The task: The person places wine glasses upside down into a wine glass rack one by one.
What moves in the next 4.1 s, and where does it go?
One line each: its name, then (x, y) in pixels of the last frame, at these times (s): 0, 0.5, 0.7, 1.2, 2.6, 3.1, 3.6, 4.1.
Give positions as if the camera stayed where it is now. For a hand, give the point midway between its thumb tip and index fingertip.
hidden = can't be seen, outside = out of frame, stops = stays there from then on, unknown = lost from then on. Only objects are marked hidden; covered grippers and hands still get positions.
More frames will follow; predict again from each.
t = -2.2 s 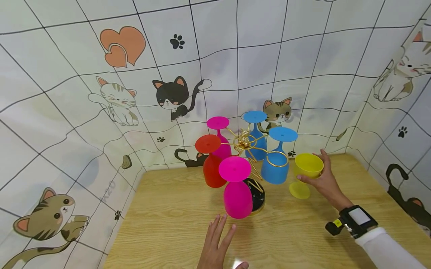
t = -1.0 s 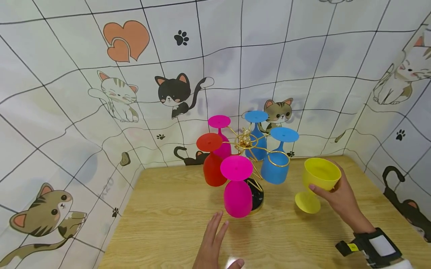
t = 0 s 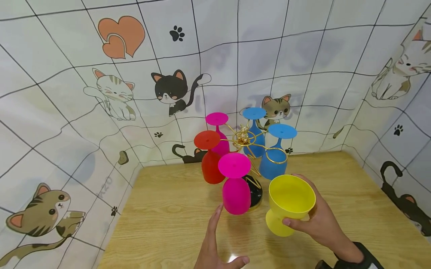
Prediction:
yellow plastic wine glass: (289, 203) (266, 218) (259, 223) (250, 234) (241, 229) (235, 229) stops
left hand: (237, 229) (246, 226) (249, 226) (249, 228) (243, 228) (245, 231) (250, 227) (251, 228)
right hand: (293, 197) (266, 213) (259, 219) (249, 227) (255, 226) stops

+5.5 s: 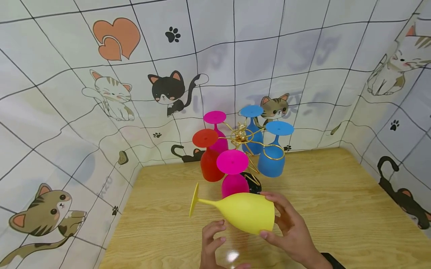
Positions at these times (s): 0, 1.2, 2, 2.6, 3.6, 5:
yellow plastic wine glass: (238, 210) (229, 220) (226, 219) (229, 219) (239, 219) (245, 220)
left hand: (242, 248) (231, 217) (228, 217) (233, 214) (249, 221) (251, 222)
right hand: (266, 215) (256, 225) (256, 224) (254, 227) (247, 229) (250, 226)

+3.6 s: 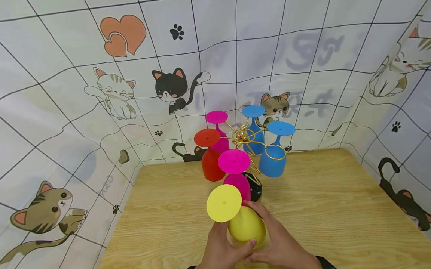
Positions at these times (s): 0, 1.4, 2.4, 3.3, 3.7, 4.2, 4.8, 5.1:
yellow plastic wine glass: (240, 219) (246, 219) (250, 221) (247, 220) (251, 217) (265, 197) (267, 181) (266, 176)
left hand: (250, 221) (253, 222) (256, 224) (253, 222) (249, 221) (235, 218) (233, 218) (236, 222)
right hand: (248, 229) (251, 226) (254, 227) (250, 227) (254, 222) (266, 205) (270, 188) (268, 183)

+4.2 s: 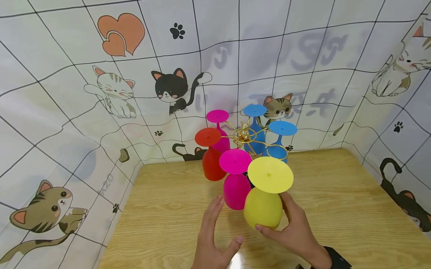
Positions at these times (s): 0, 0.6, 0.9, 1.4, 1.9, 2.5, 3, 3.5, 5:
yellow plastic wine glass: (265, 198) (268, 182) (267, 176) (265, 171) (263, 167) (267, 168) (269, 171) (275, 171) (281, 179)
left hand: (235, 219) (233, 219) (236, 223) (237, 226) stops
right hand: (266, 206) (270, 189) (269, 184) (267, 178) (266, 173) (269, 174) (272, 176) (278, 177) (285, 185)

